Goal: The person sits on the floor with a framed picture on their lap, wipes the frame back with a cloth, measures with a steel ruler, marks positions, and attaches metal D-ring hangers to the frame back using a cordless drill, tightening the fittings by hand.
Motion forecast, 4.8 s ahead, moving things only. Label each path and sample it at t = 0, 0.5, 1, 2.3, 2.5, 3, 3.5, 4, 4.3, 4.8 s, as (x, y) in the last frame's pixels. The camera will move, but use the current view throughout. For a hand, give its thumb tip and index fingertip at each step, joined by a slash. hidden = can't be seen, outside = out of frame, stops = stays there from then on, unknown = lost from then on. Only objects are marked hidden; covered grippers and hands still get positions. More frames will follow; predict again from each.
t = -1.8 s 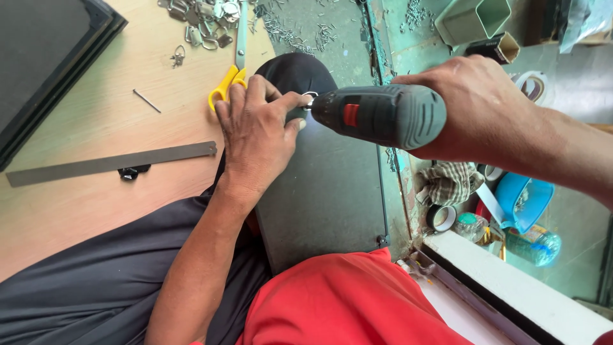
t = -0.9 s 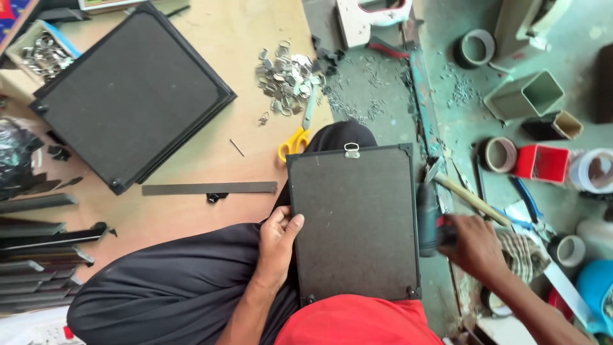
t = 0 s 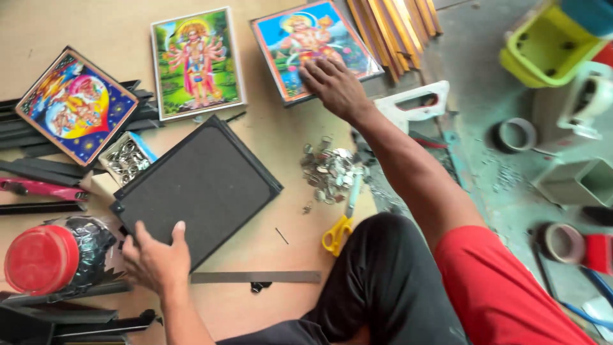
black-backed frame with blue deity picture: (314, 50) (303, 64) hidden hidden hidden hidden hidden hidden hidden hidden
black-backed picture frame: (198, 195) (197, 192) (312, 174) (405, 311) (405, 311) (405, 311) (405, 311) (400, 304) (392, 300) (399, 301)
steel ruler: (255, 277) (255, 277) (255, 277) (324, 258) (387, 270) (410, 251) (416, 249) (404, 250) stops
left hand: (185, 227)/(139, 224) (164, 222)/(136, 226) (183, 262)/(207, 243) (356, 249)/(357, 247) (410, 264)/(409, 253) (344, 250)/(332, 242) (354, 243)/(340, 244) (366, 247)/(333, 242) stops
right hand: (311, 86)/(300, 66) (255, 168)/(256, 140) (369, 114)/(358, 103) (409, 276)/(408, 240) (440, 263)/(434, 259) (502, 251)/(501, 258) (504, 247)/(505, 260) (427, 206)/(423, 201) (306, 214)/(293, 214) (314, 207)/(310, 203)

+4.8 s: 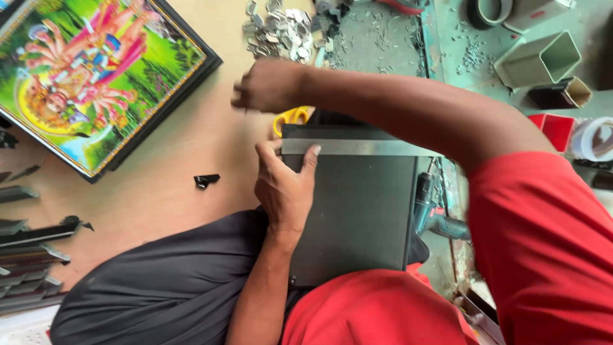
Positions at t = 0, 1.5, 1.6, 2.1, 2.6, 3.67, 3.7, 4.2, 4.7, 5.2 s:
steel ruler: (364, 148) (390, 151) (389, 151) (386, 152) (334, 145) (213, 142) stops
metal D-ring hanger: hidden hidden hidden hidden hidden hidden hidden (348, 177) (381, 135) (357, 133)
left hand: (318, 147)/(280, 145) (338, 151)/(298, 149) (338, 151)/(298, 149) (335, 151)/(296, 151) (254, 154)/(243, 156) (249, 166)/(241, 161) (269, 166)/(261, 160) (342, 188)/(339, 182) (357, 150)/(356, 127) (355, 137)/(346, 128)
right hand: (252, 100)/(246, 95) (379, 144)/(384, 141) (379, 146)/(384, 142) (377, 140)/(384, 138) (429, 83)/(413, 76) (345, 70)/(344, 77) (347, 95)/(347, 100) (360, 174)/(348, 177) (389, 136)/(389, 130) (365, 132)/(366, 123)

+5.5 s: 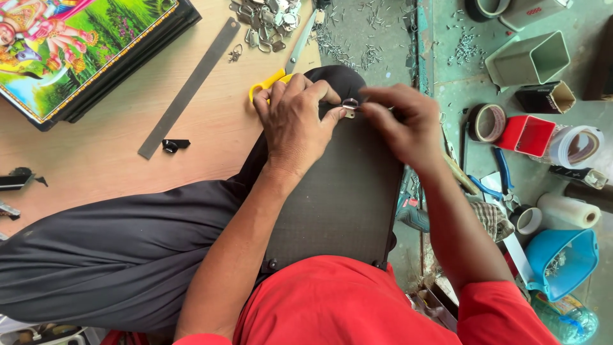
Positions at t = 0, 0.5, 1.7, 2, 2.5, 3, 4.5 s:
wooden-handled hammer: (456, 172) (456, 172) (456, 172) (456, 172) (456, 172) (431, 147) (479, 104)
left hand: (347, 112)/(333, 103) (344, 113)/(346, 105) (347, 112)/(343, 106) (346, 113)/(344, 106) (349, 116)/(352, 108) (355, 114)/(356, 113) (348, 118)/(349, 113)
right hand: (369, 107)/(368, 89) (389, 106)/(387, 85) (358, 114)/(355, 97) (358, 114)/(355, 97) (362, 114)/(356, 96) (432, 150)/(440, 123) (471, 136)/(476, 122)

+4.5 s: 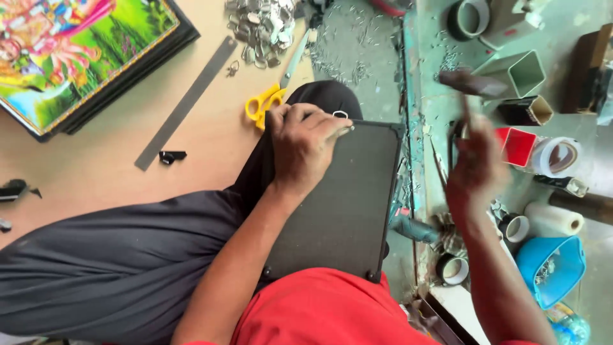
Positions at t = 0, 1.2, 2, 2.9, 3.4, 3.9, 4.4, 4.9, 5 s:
wooden-handled hammer: (470, 115) (436, 159) (436, 159) (436, 159) (436, 159) (436, 159) (423, 153) (467, 122) (468, 143)
right hand: (463, 146)/(468, 132) (411, 78)/(413, 72) (444, 75)/(450, 76) (388, 126)/(389, 122) (359, 128)/(360, 123) (354, 134)/(352, 123) (427, 143)/(434, 126) (451, 158)/(456, 140) (450, 158)/(456, 136)

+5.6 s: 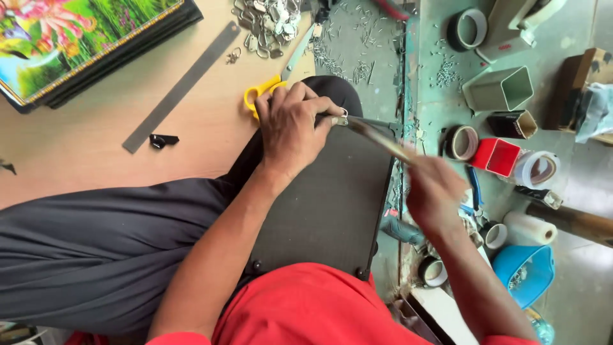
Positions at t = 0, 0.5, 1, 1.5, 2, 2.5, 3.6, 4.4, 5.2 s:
cordless drill: (397, 227) (397, 227) (389, 223) (478, 180) (426, 140) (413, 126) (407, 129) (404, 125) (436, 196)
metal D-ring hanger: (342, 118) (347, 116) (352, 126) (350, 122) (346, 122) (344, 123) hidden (346, 121) (353, 120)
wooden-handled hammer: (385, 144) (420, 162) (415, 173) stops
left hand: (331, 121)/(337, 112) (337, 121)/(345, 112) (348, 129)/(353, 119) (347, 126)/(348, 118) (340, 119)/(351, 120) (337, 119)/(351, 121) (337, 117)/(349, 120) (343, 122)/(344, 115) (347, 129)/(350, 116)
right hand: (425, 165)/(423, 155) (428, 187)/(433, 165) (383, 238)/(395, 199) (444, 202)/(446, 197) (439, 172)/(441, 147) (435, 161)/(434, 137) (438, 167)/(440, 145) (434, 162)/(436, 133) (432, 205)/(444, 187)

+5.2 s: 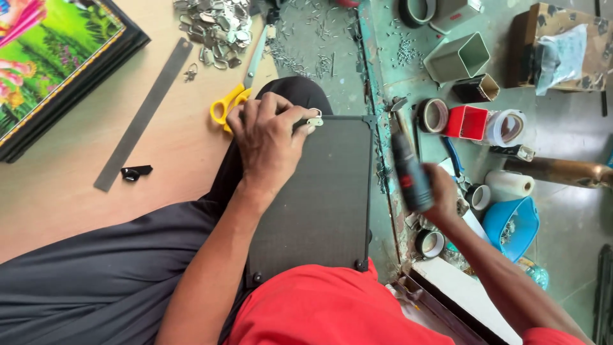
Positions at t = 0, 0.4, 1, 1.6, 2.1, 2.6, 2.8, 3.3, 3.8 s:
cordless drill: (412, 177) (385, 204) stops
left hand: (312, 127)/(313, 114) (314, 131)/(313, 115) (313, 132)/(307, 95) (314, 139)/(313, 100) (316, 140)/(314, 108) (318, 127)/(312, 117) (319, 122)/(317, 118) (324, 124)/(321, 120) (325, 123)/(323, 120)
right hand: (413, 186)/(421, 167) (387, 145)/(386, 133) (332, 71)/(331, 68) (356, 54)/(358, 40) (325, 120)/(326, 113) (319, 127)/(315, 118) (328, 126)/(322, 113) (404, 158)/(413, 133) (424, 146)/(425, 123)

